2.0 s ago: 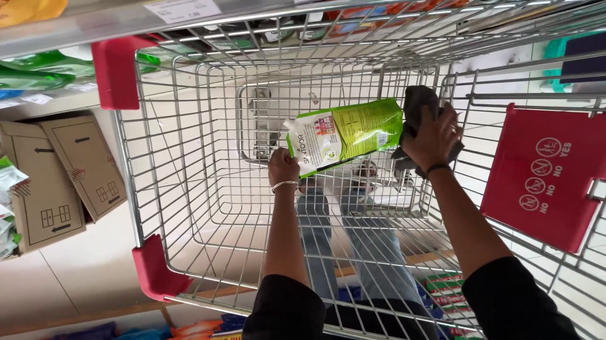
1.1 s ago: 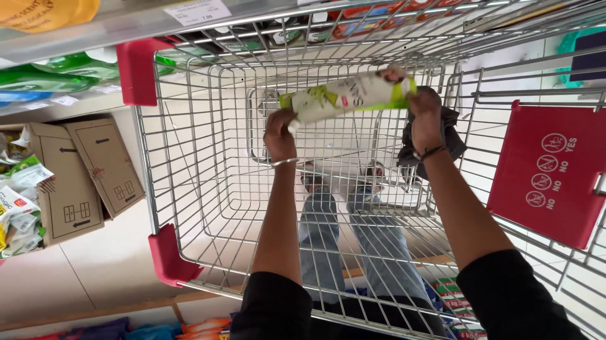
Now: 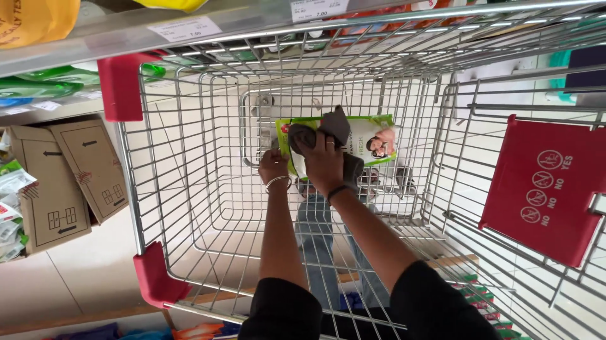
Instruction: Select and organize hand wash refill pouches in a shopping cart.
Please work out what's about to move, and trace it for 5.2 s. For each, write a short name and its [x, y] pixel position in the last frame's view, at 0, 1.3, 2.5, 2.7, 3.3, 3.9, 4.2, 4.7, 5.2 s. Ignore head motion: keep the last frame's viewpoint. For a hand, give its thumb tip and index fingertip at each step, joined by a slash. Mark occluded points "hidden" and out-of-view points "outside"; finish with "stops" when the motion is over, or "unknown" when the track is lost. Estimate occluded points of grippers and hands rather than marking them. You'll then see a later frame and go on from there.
green and white Santoor Fresh pouch: [352, 142] [346, 136] [349, 127] [365, 126] [360, 131] [353, 127] [346, 125] [357, 133] [363, 139]
dark grey cloth: [328, 142] [345, 157] [436, 131] [436, 131] [406, 151] [425, 169] [370, 178] [431, 160] [420, 135]
left hand: [287, 156]/[281, 153] [292, 157]/[288, 153] [358, 98]/[360, 97] [325, 116]/[325, 116] [320, 127]/[327, 125] [324, 130]/[330, 127] [323, 132]/[329, 128] [324, 133]/[331, 130] [327, 136]/[336, 132]
right hand: [317, 156]/[305, 139] [334, 167]/[330, 158] [399, 139]/[401, 132] [408, 136]/[410, 132] [400, 147]/[414, 119] [390, 167]/[386, 149] [365, 176]/[355, 156] [435, 158]/[422, 139] [398, 170]/[401, 148]

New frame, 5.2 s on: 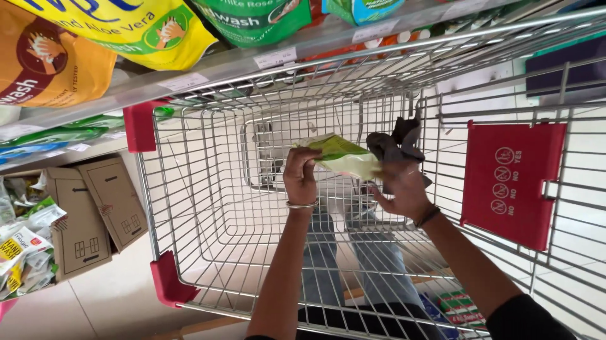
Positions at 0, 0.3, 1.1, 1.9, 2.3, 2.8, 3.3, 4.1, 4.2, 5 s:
green and white Santoor Fresh pouch: [343, 157] [342, 157] [342, 167] [353, 161] [338, 160] [342, 162] [338, 160] [406, 136] [460, 127] hidden
left hand: [312, 157]/[318, 152] [318, 176]/[334, 168] [310, 174]/[320, 170] [344, 134]/[346, 131] [392, 176]/[397, 170] [336, 172]/[326, 171] [320, 167]/[319, 169] [349, 152]/[349, 147] [378, 140]/[379, 131] unknown
right hand: [380, 182]/[379, 162] [374, 181]/[363, 169] [369, 177]/[373, 172] [376, 179]/[379, 176] [353, 202]/[354, 200] [367, 164]/[366, 157] [362, 156]/[363, 154] [444, 129]/[438, 125] [501, 111]/[490, 102] unknown

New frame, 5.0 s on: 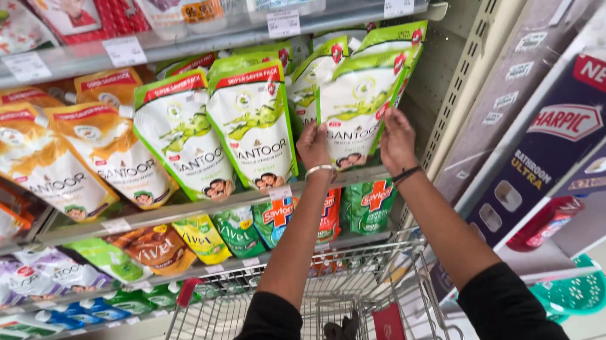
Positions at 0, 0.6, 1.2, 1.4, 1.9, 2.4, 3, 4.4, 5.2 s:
green Santoor super saver pouch: [252, 125] [252, 125] [252, 125] [257, 118] [270, 119] [283, 123] stops
orange Santoor Turmeric pouch: [114, 156] [114, 156] [114, 156] [114, 156] [114, 156] [114, 156] [114, 156] [114, 156] [93, 152]
left hand: [323, 124]/[321, 119] [353, 167]/[315, 125] [277, 174]/[227, 161] [273, 181]/[229, 154] [274, 183]/[234, 151] [184, 179]/[171, 170] [211, 184]/[189, 171] [215, 196]/[194, 182] [111, 185]/[90, 168]
right hand: [391, 111]/[386, 108] [358, 171]/[387, 120] [289, 182]/[308, 143] [276, 177]/[299, 136] [283, 175]/[305, 144] [221, 176]/[238, 153] [211, 180]/[241, 157] [294, 177]/[322, 158] [154, 156]/[159, 157]

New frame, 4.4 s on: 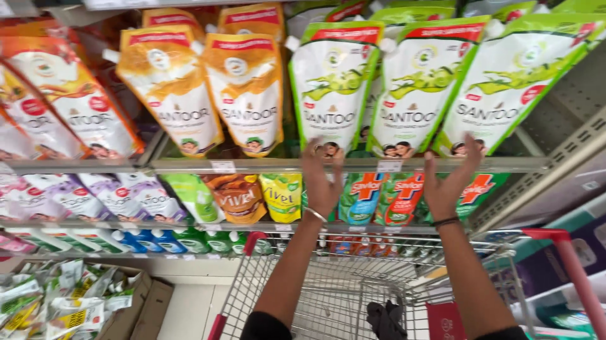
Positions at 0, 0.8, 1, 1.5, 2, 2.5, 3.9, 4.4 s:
orange Santoor Turmeric pouch: [244, 94] [256, 97] [260, 97] [260, 139] stops
orange Santoor Turmeric pouch: [170, 92] [170, 92] [170, 92] [170, 92] [182, 92] [188, 90] [188, 147] [188, 147]
brown Vivel pouch: [237, 197] [237, 197] [237, 197] [237, 197] [237, 197] [237, 197] [244, 203] [245, 206]
left hand: [338, 160]/[322, 143] [236, 130]/[218, 110] [236, 129]/[217, 108] [178, 133]/[171, 122] [175, 140]/[170, 118] [181, 150]/[172, 131] [230, 226]/[218, 209] [234, 227]/[221, 205]
right hand: [422, 157]/[462, 142] [283, 109]/[286, 111] [283, 109]/[285, 113] [253, 128]/[257, 119] [178, 139]/[212, 120] [186, 154]/[210, 133] [252, 221]/[268, 201] [245, 222]/[261, 213]

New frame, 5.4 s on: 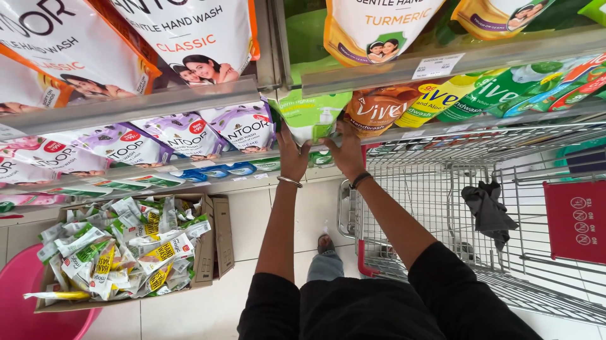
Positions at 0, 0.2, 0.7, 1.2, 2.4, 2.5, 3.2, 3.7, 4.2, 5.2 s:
yellow Vivel pouch: [437, 99] [437, 99] [437, 99] [461, 90] [462, 95] [460, 95] [459, 101] [438, 100] stops
left hand: [312, 142]/[283, 119] [315, 142]/[284, 120] [378, 147]/[370, 133] [441, 135]/[427, 103] [425, 122]/[417, 96] [421, 113]/[415, 90] [417, 115]/[411, 110] [409, 114]/[399, 112] [470, 135]/[477, 115] [570, 141]/[572, 107]
right hand: [320, 140]/[332, 121] [322, 138]/[334, 123] [421, 135]/[426, 125] [467, 99]/[470, 94] [479, 104]/[491, 91] [477, 104]/[486, 96] [475, 109]/[479, 109] [478, 96]/[478, 95] [524, 101]/[542, 87] outside

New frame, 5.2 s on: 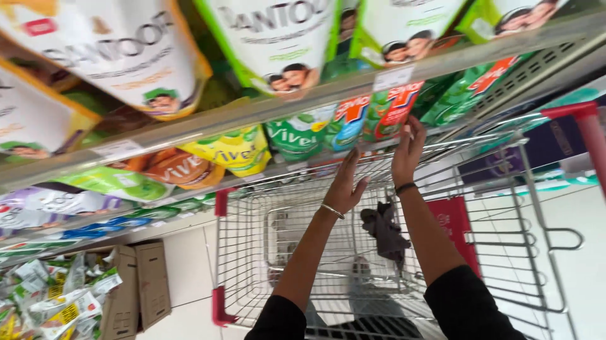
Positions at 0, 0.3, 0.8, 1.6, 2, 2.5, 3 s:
red and green Savlon pouch: [391, 112] [392, 111] [399, 107] [415, 104] stops
left hand: [367, 178]/[359, 148] [398, 152]/[370, 129] [387, 151]/[363, 124] [356, 164]/[329, 146] [356, 168]/[325, 146] [358, 162]/[331, 142] [449, 137]/[430, 108]
right hand: [408, 127]/[410, 118] [415, 115]/[416, 104] [420, 128]/[418, 107] [380, 128]/[370, 122] [377, 129]/[368, 115] [386, 143]/[374, 128] [520, 96]/[498, 83]

